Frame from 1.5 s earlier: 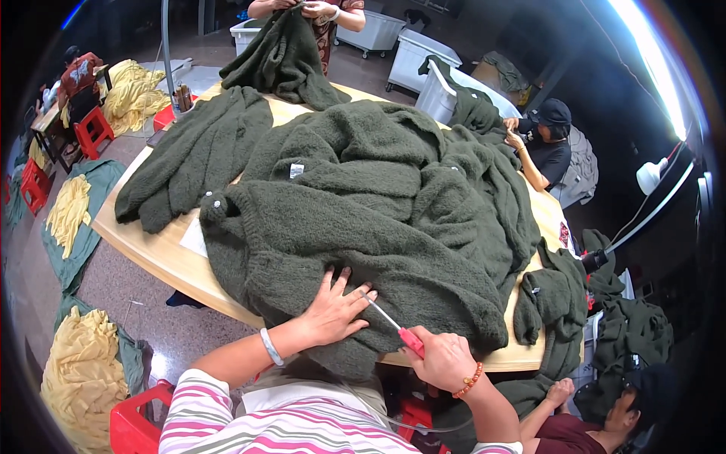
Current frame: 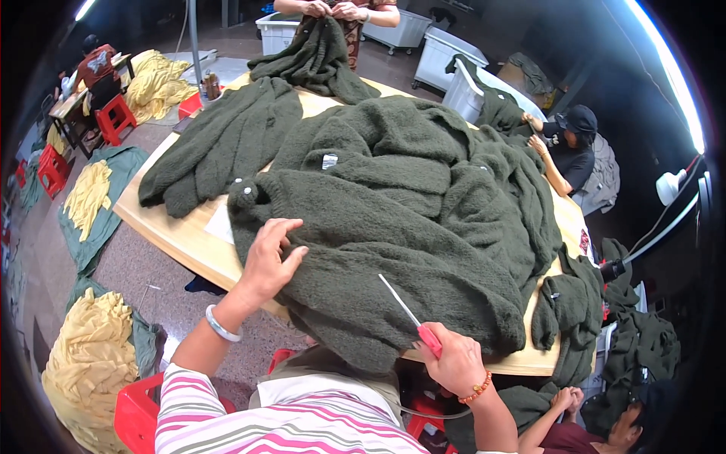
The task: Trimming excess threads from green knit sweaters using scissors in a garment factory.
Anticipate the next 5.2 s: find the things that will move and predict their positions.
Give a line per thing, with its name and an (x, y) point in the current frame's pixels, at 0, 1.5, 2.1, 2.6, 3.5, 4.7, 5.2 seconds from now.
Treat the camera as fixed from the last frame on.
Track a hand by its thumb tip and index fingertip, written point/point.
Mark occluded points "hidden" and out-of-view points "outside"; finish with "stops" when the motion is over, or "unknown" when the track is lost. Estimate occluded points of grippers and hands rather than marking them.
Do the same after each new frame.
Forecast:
red air blow gun with metal nozzle: (428, 337) (397, 336) (425, 344) (392, 348) (400, 352) hidden (554, 307)
green knit sweater: (374, 261) (378, 270) (372, 265) (367, 266) (365, 276) (551, 285) (574, 318)
left hand: (303, 252)/(300, 224) (344, 274)/(340, 268) (372, 271)/(374, 264) (308, 276)/(301, 267) (362, 293)/(380, 269) (553, 385)/(574, 379) (509, 276)/(519, 258)
right hand: (418, 344)/(422, 329) (396, 344)/(404, 331) (418, 353)/(425, 340) (387, 358)/(392, 343) (394, 362)/(401, 348) (599, 333)/(614, 314) (548, 304)/(545, 309)

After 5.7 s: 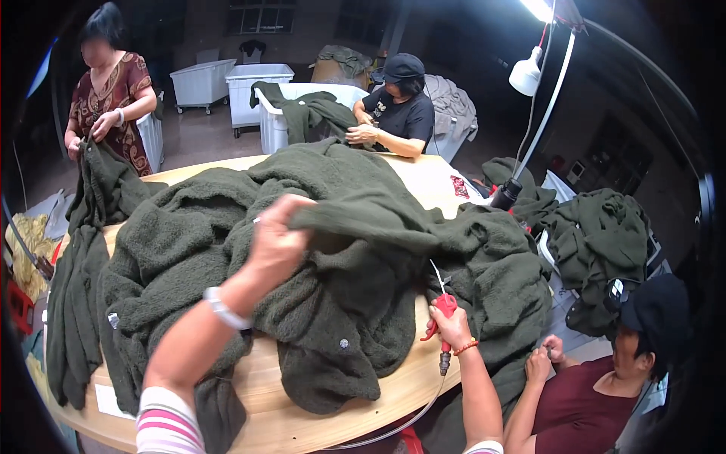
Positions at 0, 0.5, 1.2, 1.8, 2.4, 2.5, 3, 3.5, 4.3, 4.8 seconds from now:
red air blow gun with metal nozzle: (445, 306) (420, 315) (390, 387) (371, 392) (360, 407) (356, 410) (281, 425) (245, 407) (253, 419) (264, 440)
green knit sweater: (346, 204) (220, 279) (205, 282) (204, 302) (198, 293) (203, 297) (190, 300) (183, 303) (190, 313) (191, 314)
right hand: (430, 309)/(431, 306) (405, 320)/(405, 313) (375, 397)/(374, 383) (357, 404)/(355, 389) (346, 418)/(344, 402) (341, 420)/(340, 405) (273, 437)/(275, 417) (244, 421)/(248, 404) (253, 432)/(257, 414) (263, 451)/(268, 435)

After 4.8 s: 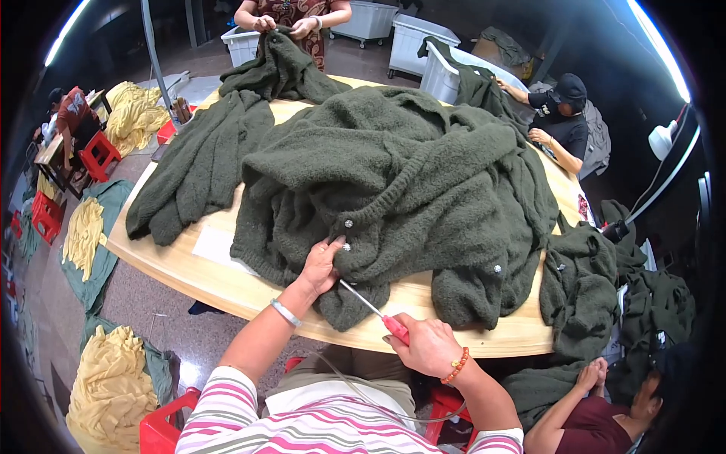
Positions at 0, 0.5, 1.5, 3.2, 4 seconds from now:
red air blow gun with metal nozzle: (395, 328) (432, 331) (423, 353) (511, 333) (498, 321)
green knit sweater: (386, 193) (397, 197) (400, 202) (453, 194) (388, 225)
left hand: (343, 239)/(351, 233) (366, 291)/(338, 250) (359, 291)/(362, 274) (270, 202)/(290, 213) (439, 200)/(442, 173)
right hand: (390, 338)/(399, 325) (419, 339)/(427, 326) (414, 364)/(422, 351) (496, 334)/(495, 326) (481, 323)/(481, 315)

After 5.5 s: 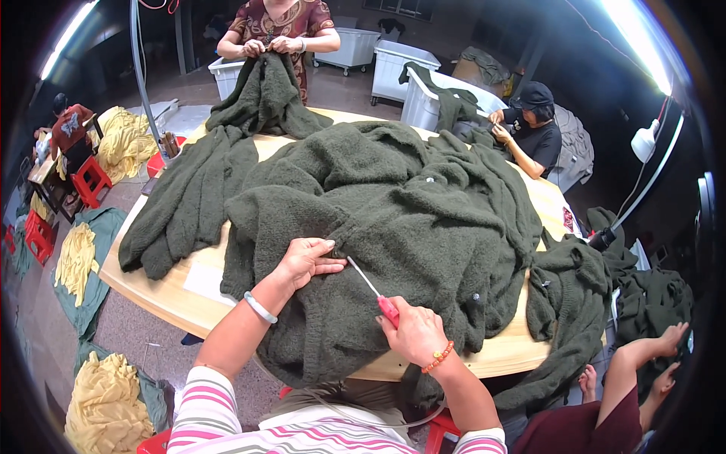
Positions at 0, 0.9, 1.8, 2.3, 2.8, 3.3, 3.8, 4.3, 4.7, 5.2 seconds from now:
red air blow gun with metal nozzle: (388, 309) (404, 300) (391, 295) (387, 315) (380, 325) (369, 323) (400, 340) (406, 343) (395, 340) (404, 325)
green knit sweater: (363, 267) (372, 264) (395, 254) (397, 257) (385, 247) (378, 250) (374, 282) (357, 275) (349, 277) (349, 279)
left hand: (330, 242)/(333, 246) (346, 222)/(349, 226) (340, 222)/(345, 225) (319, 233)/(320, 231) (320, 230)/(321, 222) (314, 228)/(311, 222) (329, 253)/(326, 256) (336, 261)/(338, 265) (340, 269)/(335, 275) (331, 269)/(331, 258)
right hand: (379, 321)/(388, 306) (393, 311)/(402, 300) (384, 312)/(396, 305) (386, 332)/(398, 323) (381, 345)/(392, 336) (372, 344)/(381, 336) (398, 353)/(400, 338) (394, 347)/(401, 335) (385, 346)/(392, 334) (390, 330)/(394, 319)

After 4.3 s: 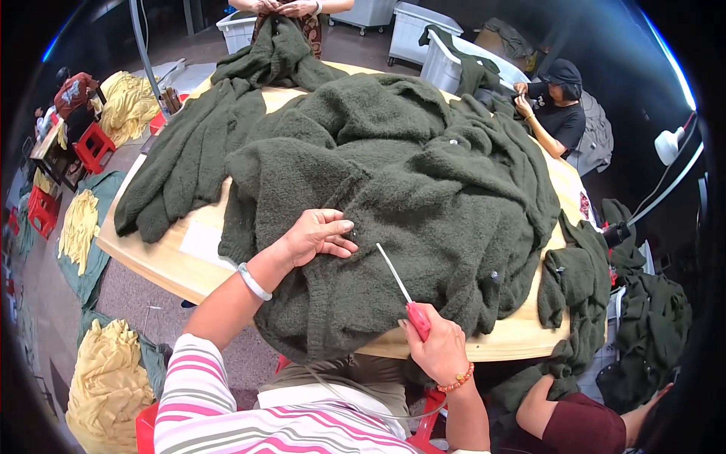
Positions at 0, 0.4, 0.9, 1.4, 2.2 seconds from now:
red air blow gun with metal nozzle: (417, 319) (406, 314) (416, 298) (419, 311) (364, 328)
left hand: (347, 222)/(349, 226) (351, 230)/(345, 237) (341, 230)/(341, 218) (335, 259)/(332, 234) (309, 224)/(316, 219)
right hand: (405, 322)/(413, 310) (395, 320)/(403, 307) (401, 303)/(407, 290) (403, 317)/(409, 304) (366, 343)/(379, 335)

